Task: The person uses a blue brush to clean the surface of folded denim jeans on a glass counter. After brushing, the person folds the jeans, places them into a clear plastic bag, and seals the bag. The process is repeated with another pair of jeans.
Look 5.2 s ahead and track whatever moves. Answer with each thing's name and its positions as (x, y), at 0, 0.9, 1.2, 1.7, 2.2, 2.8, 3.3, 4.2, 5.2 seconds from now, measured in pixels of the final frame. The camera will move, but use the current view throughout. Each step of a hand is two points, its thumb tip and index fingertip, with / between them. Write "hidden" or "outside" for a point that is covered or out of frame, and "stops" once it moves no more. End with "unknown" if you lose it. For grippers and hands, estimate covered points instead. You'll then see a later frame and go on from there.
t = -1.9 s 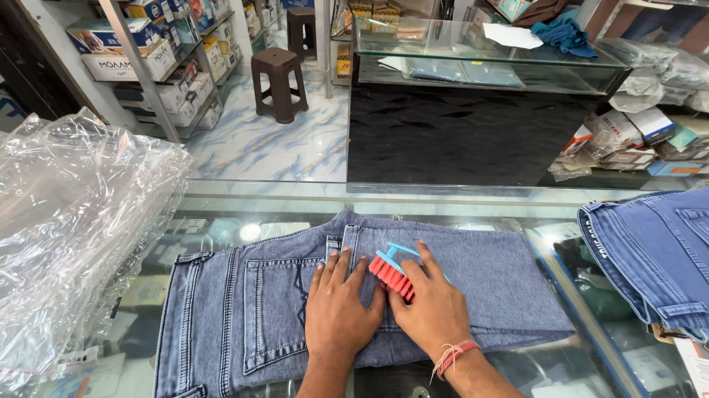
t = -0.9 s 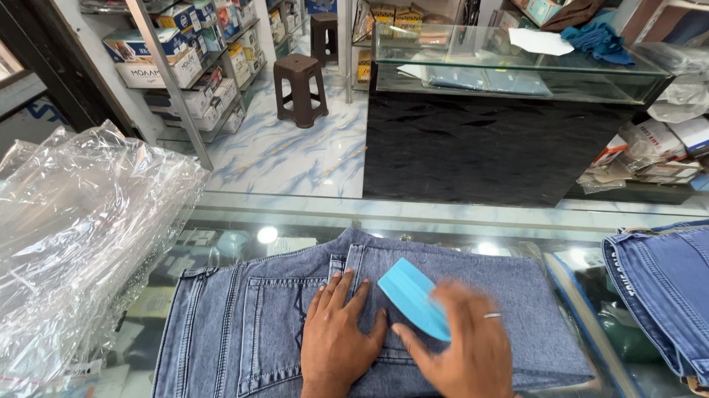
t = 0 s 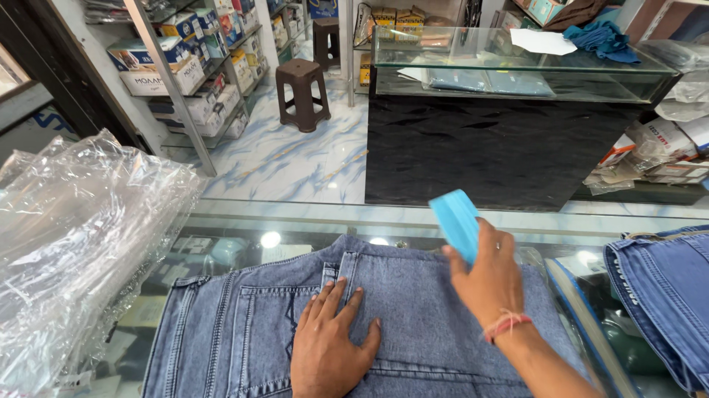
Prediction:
blue scrub brush with red bristles: (460, 226) (471, 263) (459, 291) (448, 306) (400, 310) (417, 285) (431, 312) (394, 303) (425, 292)
left hand: (373, 321)/(358, 286) (373, 320)/(357, 284) (366, 320)/(354, 293) (348, 312)/(324, 280) (358, 327)/(346, 288) (367, 329)/(355, 291) stops
right hand: (449, 248)/(481, 219) (451, 279)/(491, 257) (447, 309)/(482, 273) (432, 319)/(475, 302) (393, 335)/(424, 287) (412, 310)/(432, 266) (427, 338)/(447, 288) (388, 326)/(411, 279) (418, 320)/(449, 273)

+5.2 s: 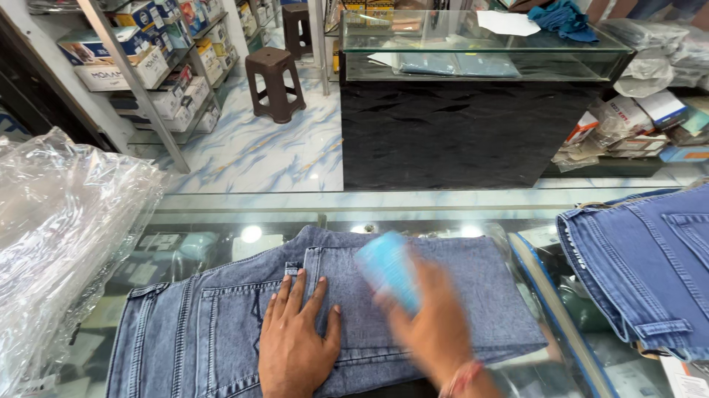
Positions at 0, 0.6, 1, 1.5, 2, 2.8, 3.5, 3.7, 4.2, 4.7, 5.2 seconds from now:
blue scrub brush with red bristles: (390, 272) (403, 310) (370, 275) (338, 277) (350, 256) (335, 273) (289, 309) (286, 248) (269, 251) (268, 263) (291, 282)
left hand: (333, 309)/(321, 274) (334, 307)/(320, 273) (334, 308)/(321, 273) (329, 307)/(308, 270) (320, 307)/(310, 291) (314, 308)/(303, 288) (286, 338)/(236, 280) (287, 338)/(241, 282) (283, 341)/(211, 271) (282, 345)/(212, 274) (246, 339)/(224, 291)
right hand: (383, 299)/(412, 253) (401, 332)/(419, 284) (369, 304)/(390, 257) (343, 303)/(341, 254) (350, 279)/(353, 231) (332, 297)/(348, 251) (295, 342)/(291, 288) (289, 270)/(289, 222) (272, 274)/(276, 227) (269, 290)/(283, 242) (288, 309)/(310, 264)

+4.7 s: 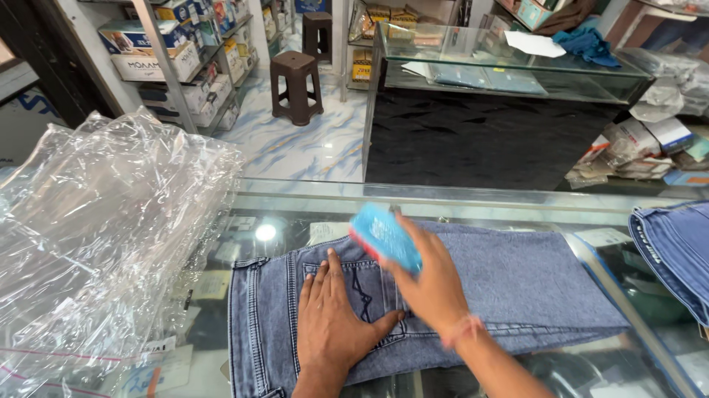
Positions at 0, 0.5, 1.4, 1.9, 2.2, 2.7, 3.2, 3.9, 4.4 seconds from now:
blue scrub brush with red bristles: (385, 240) (403, 263) (314, 286) (301, 276) (301, 265) (323, 295) (367, 284) (406, 266) (454, 242)
left hand: (396, 316)/(324, 250) (362, 310)/(333, 266) (315, 321)/(279, 292) (314, 316)/(257, 288) (316, 321)/(256, 287) (309, 312)/(278, 282) (335, 312)/(276, 284) (397, 289)/(368, 255) (398, 294)/(372, 275)
right hand: (386, 265)/(401, 221) (399, 284)/(422, 243) (330, 313)/(325, 267) (321, 303)/(313, 257) (320, 297)/(318, 247) (340, 326)/(338, 279) (376, 315)/(383, 265) (399, 283)/(420, 246) (432, 262)/(466, 232)

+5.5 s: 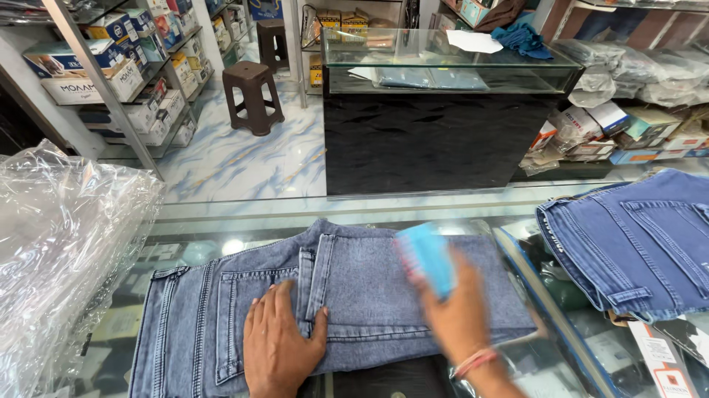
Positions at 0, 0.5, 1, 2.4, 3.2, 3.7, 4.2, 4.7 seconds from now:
blue scrub brush with red bristles: (427, 259) (476, 261) (497, 270) (549, 281) stops
grey-blue denim jeans: (330, 305) (330, 305) (330, 305) (247, 312) (257, 327) (330, 304) (374, 291) (379, 295)
left hand: (320, 309)/(289, 277) (384, 337)/(386, 294) (451, 339)/(441, 305) (202, 318)/(182, 317) (192, 348)/(147, 353) (289, 331)/(255, 344) (346, 323)/(302, 306) (485, 322)/(479, 280)
right hand: (414, 278)/(450, 248) (465, 277)/(502, 250) (495, 281)/(529, 257) (246, 346)/(278, 281) (266, 339)/(297, 286) (364, 301)/(375, 263) (415, 286)/(421, 255) (487, 289)/(490, 263)

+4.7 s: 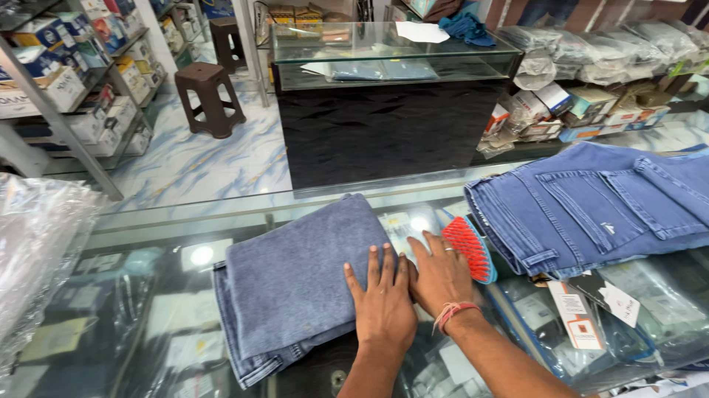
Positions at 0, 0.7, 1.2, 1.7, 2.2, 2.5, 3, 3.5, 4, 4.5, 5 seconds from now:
blue scrub brush with red bristles: (469, 249) (458, 241) (408, 234) (334, 247) (326, 254) (310, 253) (306, 250) (309, 250) (308, 246) (280, 258) (289, 238)
left hand: (404, 291)/(400, 254) (430, 292)/(428, 251) (394, 278)/(387, 241) (317, 287)/(306, 253) (307, 288)/(292, 252) (304, 288)/(286, 256) (290, 286)/(281, 252) (271, 278)/(259, 250) (268, 279)/(247, 254) (254, 280)/(241, 255) (257, 279)/(241, 258)
right hand: (409, 261)/(412, 238) (461, 255)/(465, 234) (399, 249)/(422, 219) (319, 270)/(327, 242) (303, 295)/(294, 277) (304, 276)/(324, 233) (300, 269)/(321, 240) (299, 264)/(325, 246) (296, 264)/(325, 237) (272, 279)/(294, 241) (285, 257)/(301, 212)

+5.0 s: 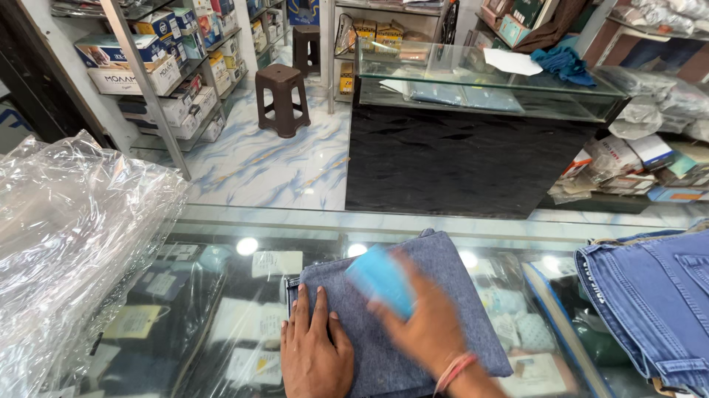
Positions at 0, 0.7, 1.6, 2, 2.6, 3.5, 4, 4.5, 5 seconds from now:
blue scrub brush with red bristles: (381, 282) (382, 285) (427, 282) (361, 308) (427, 298) (427, 292) (411, 286) (460, 293) (507, 300)
grey-blue denim jeans: (395, 317) (395, 317) (395, 317) (395, 317) (395, 317) (395, 317) (402, 331) (418, 275) (404, 343)
left hand: (332, 315)/(317, 287) (323, 317)/(309, 323) (324, 312)/(304, 313) (330, 313)/(305, 311) (345, 313)/(293, 307) (351, 314)/(289, 309) (369, 300)/(353, 286) (458, 319)/(482, 251) outside/(438, 379)
right hand: (373, 303)/(397, 255) (371, 298)/(397, 260) (419, 302)/(441, 259) (361, 332)/(370, 279) (421, 320)/(442, 277) (420, 316)/(442, 266) (400, 300)/(430, 287) (471, 255)/(438, 244) (493, 303)/(519, 288)

